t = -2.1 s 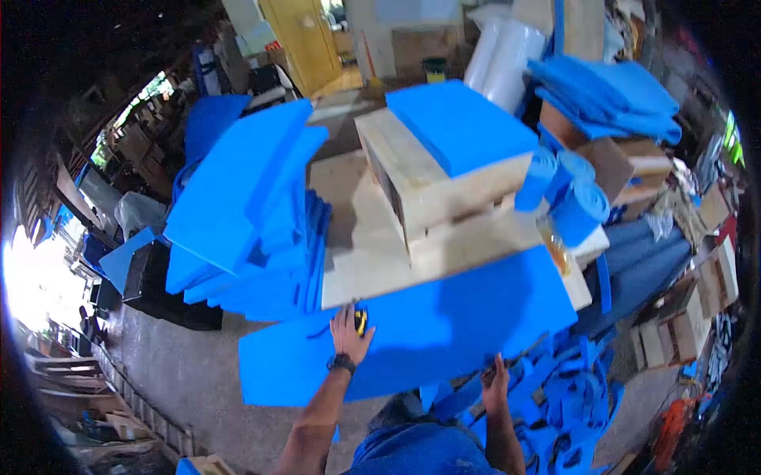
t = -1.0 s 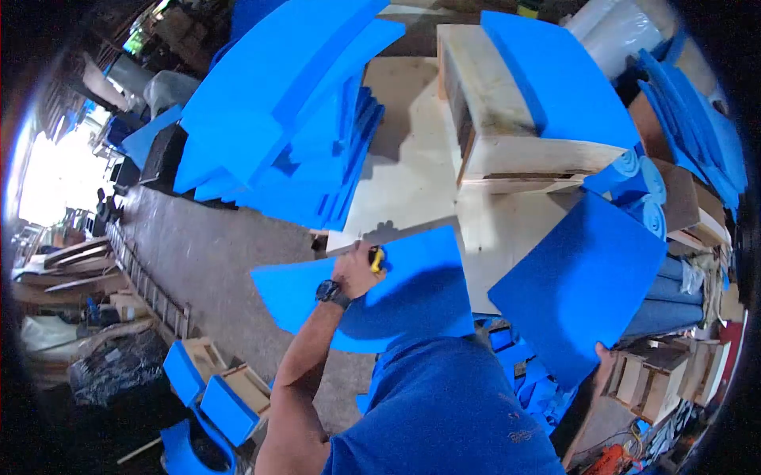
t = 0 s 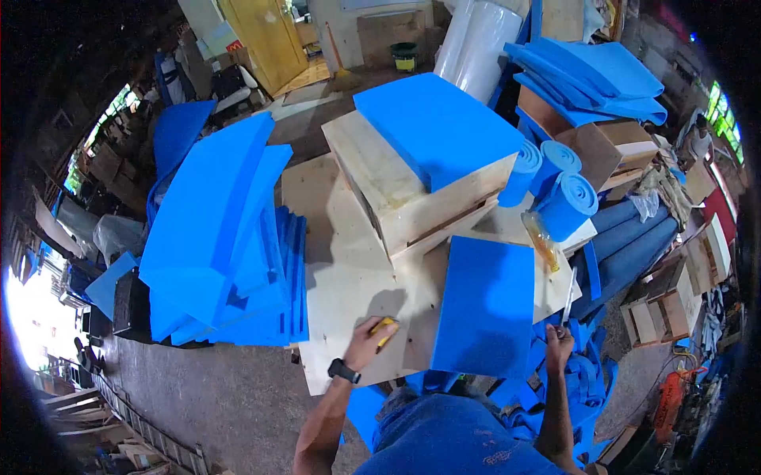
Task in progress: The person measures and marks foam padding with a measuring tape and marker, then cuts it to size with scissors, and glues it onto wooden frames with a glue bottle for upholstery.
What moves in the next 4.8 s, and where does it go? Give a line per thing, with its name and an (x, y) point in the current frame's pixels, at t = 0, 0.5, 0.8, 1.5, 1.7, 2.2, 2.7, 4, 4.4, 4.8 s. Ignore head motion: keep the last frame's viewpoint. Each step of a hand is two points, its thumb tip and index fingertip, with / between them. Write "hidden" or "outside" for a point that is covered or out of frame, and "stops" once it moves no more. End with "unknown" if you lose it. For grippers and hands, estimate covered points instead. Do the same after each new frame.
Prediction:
yellow and black tape measure: (384, 331) (394, 328) (353, 292) (313, 240) (313, 241) (374, 330) (441, 397) (346, 334) stops
long black-handled scissors: (567, 306) (425, 292) (525, 212) (545, 288) (539, 288) (557, 313) (523, 289) (462, 309) (454, 294) (442, 292)
left hand: (393, 330)/(391, 325) (406, 331)/(398, 310) (359, 289)/(361, 284) (320, 235)/(317, 235) (322, 236)/(318, 235) (378, 319)/(380, 319) (447, 390)/(445, 388) (354, 331)/(350, 330) stops
right hand: (539, 330)/(539, 331) (422, 323)/(423, 324) (505, 241)/(504, 248) (530, 306)/(527, 309) (526, 306)/(523, 309) (546, 332)/(545, 338) (522, 306)/(524, 310) (479, 327)/(483, 315) (469, 312)/(473, 301) (459, 306)/(464, 297)

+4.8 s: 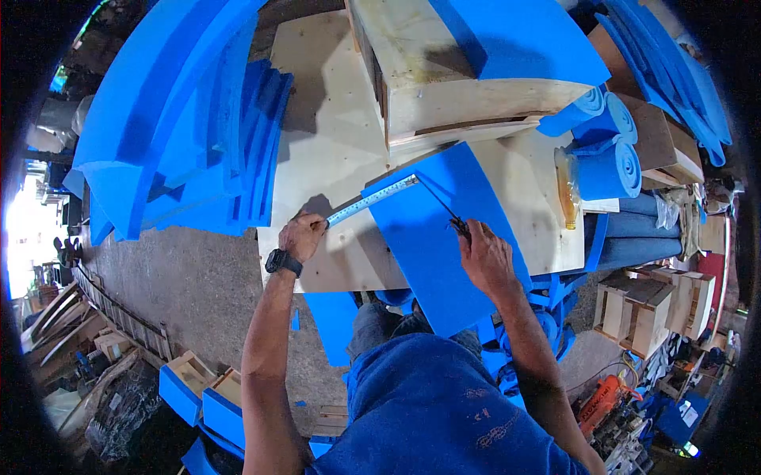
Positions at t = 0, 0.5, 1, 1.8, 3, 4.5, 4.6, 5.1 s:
yellow and black tape measure: (319, 223) (320, 224) (320, 225) (321, 225) (385, 216) (374, 335) stops
long black-handled scissors: (447, 210) (451, 209) (452, 206) (450, 205) (444, 202) (503, 319) (502, 320) (497, 320)
left hand: (325, 224)/(322, 224) (325, 224)/(323, 223) (324, 224)/(322, 223) (325, 224)/(324, 223) (388, 210)/(386, 205) (385, 336)/(382, 333) stops
right hand: (463, 236)/(471, 226) (469, 242)/(476, 215) (470, 239)/(479, 226) (466, 229)/(474, 223) (454, 216)/(461, 213) (516, 352)/(518, 339) (514, 353)/(517, 340) (510, 349)/(513, 338)

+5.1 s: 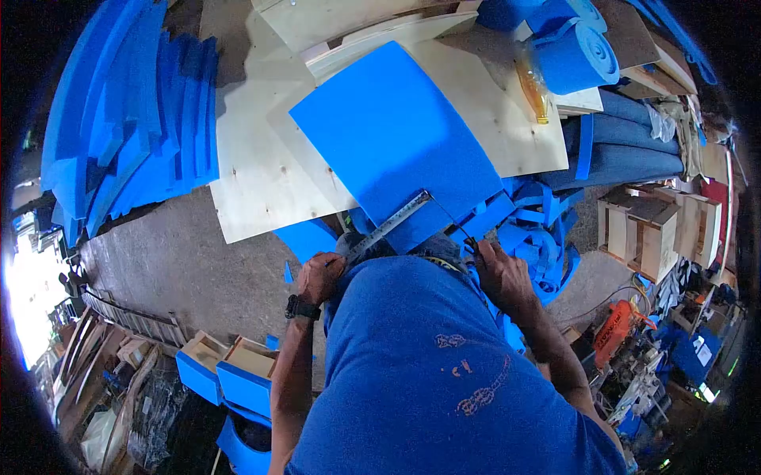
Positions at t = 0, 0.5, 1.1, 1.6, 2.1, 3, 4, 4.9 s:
yellow and black tape measure: (335, 262) (379, 212) (263, 202) (245, 198) stops
long black-handled scissors: (458, 227) (463, 233) (515, 186) (502, 159) (448, 132) (272, 126) (283, 136) (293, 142)
blue foam panel: (398, 145) (398, 145) (398, 145) (398, 143) (341, 159) (345, 160) hidden (350, 165)
left hand: (341, 262)/(339, 260) (383, 207)/(381, 197) (268, 194)/(264, 185) (343, 172)/(316, 159) (299, 198)/(273, 197) (276, 152)/(260, 135) unknown
right hand: (480, 261)/(482, 247) (479, 260)/(480, 252) (508, 217)/(511, 215) (494, 188)/(497, 186) (446, 148)/(448, 135) (301, 155)/(287, 129) (302, 158)/(288, 135) (313, 162)/(299, 142)

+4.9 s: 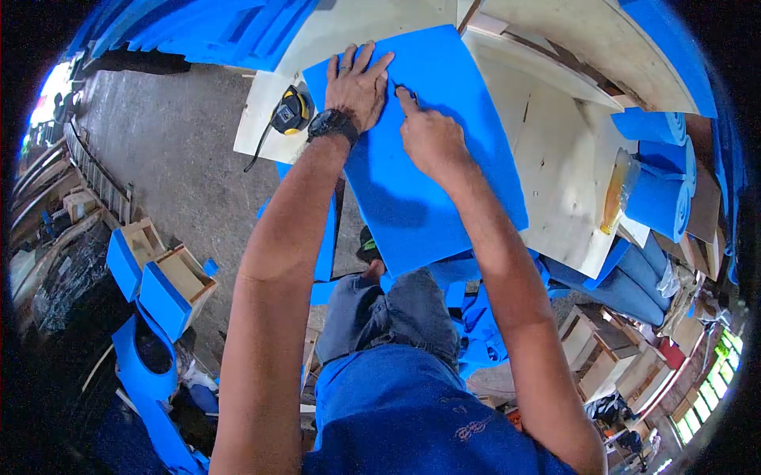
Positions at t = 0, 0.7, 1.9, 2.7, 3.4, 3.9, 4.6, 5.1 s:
long black-handled scissors: (398, 89) (446, 231) (386, 68) (474, 299) (568, 205) (576, 188) stops
clear bottle of amber glue: (616, 192) (616, 192) (616, 192) (616, 192) (616, 192) (616, 192) (615, 198) (639, 196)
blue foam panel: (422, 152) (424, 149) (424, 141) (427, 150) (431, 147) (455, 124) (452, 131) (452, 131)
narrow blue foam strip: hidden hidden hidden hidden hidden (310, 176) outside (366, 71)
left hand: (385, 75)/(392, 53) (382, 74)/(392, 53) (366, 75)/(358, 53) (369, 81)/(387, 56) (406, 236)/(394, 213) (290, 358)/(244, 278) (260, 173)/(263, 94) (344, 170)/(405, 175)
right hand: (409, 126)/(406, 94) (453, 270)/(457, 240) (392, 95)/(392, 66) (464, 321)/(468, 297) (552, 244)/(581, 232) (483, 200)/(501, 167) (609, 192)/(628, 189) (653, 210)/(638, 175)

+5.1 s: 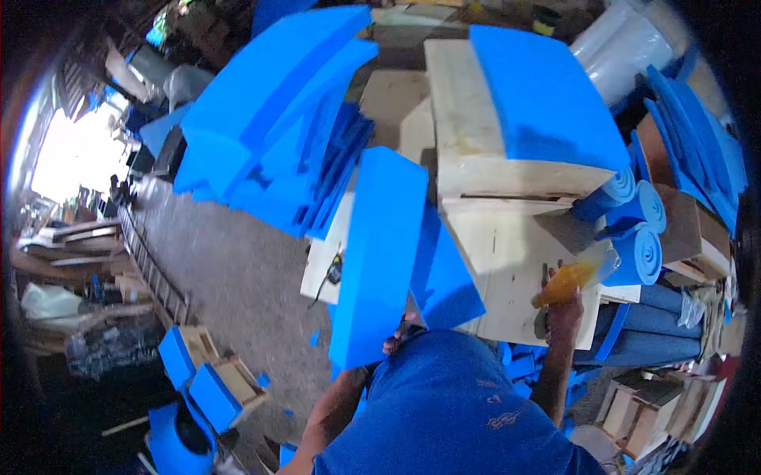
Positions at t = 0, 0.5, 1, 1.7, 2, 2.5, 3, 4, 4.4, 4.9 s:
clear bottle of amber glue: (575, 275) (433, 213) (387, 212) (375, 255) (373, 257) (411, 182) (352, 234) (363, 182) (386, 160) (362, 182)
narrow blue foam strip: (378, 255) (362, 287) (358, 287) (357, 274) (357, 277) (356, 285) (356, 277) (355, 272) stops
left hand: (372, 311)/(405, 310) (328, 348)/(343, 334) (343, 334)/(345, 327) (328, 324)/(335, 315) (325, 323)/(339, 314) (319, 325)/(337, 313) (316, 328)/(328, 318) (311, 323)/(322, 314) stops
right hand: (577, 283)/(568, 262) (414, 244)/(414, 212) (373, 244)/(377, 219) (362, 283)/(358, 260) (357, 286)/(356, 267) (390, 211)/(395, 203) (348, 254)/(352, 240) (349, 211)/(352, 196) (365, 182)/(373, 172) (356, 197)/(372, 187)

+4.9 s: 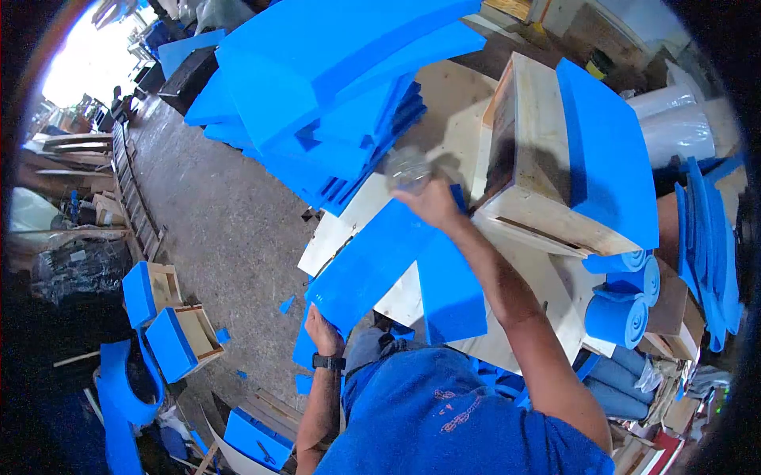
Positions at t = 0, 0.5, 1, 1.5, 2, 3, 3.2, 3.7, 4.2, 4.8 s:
clear bottle of amber glue: (408, 172) (461, 183) (444, 208) (503, 277) (538, 291) (526, 278) stops
narrow blue foam strip: (371, 261) (375, 255) (377, 255) (375, 249) (598, 95) (549, 110) (542, 106) (538, 112) (542, 114) (552, 120)
left hand: (313, 303)/(323, 295) (309, 303)/(323, 298) (315, 305)/(326, 297) (292, 338)/(294, 319) (539, 211)/(549, 187) (526, 67)/(520, 61) (528, 74)/(528, 73) (528, 77)/(518, 68) (526, 79)/(517, 73) (529, 79)/(531, 80)
right hand: (400, 188)/(418, 180) (433, 202)/(440, 194) (421, 234)/(429, 217) (502, 287)/(496, 282) (543, 292)/(537, 295) (564, 197)/(576, 175) (570, 198)/(579, 179) (569, 199)/(577, 179) (572, 200)/(576, 187) (552, 217)/(561, 197)

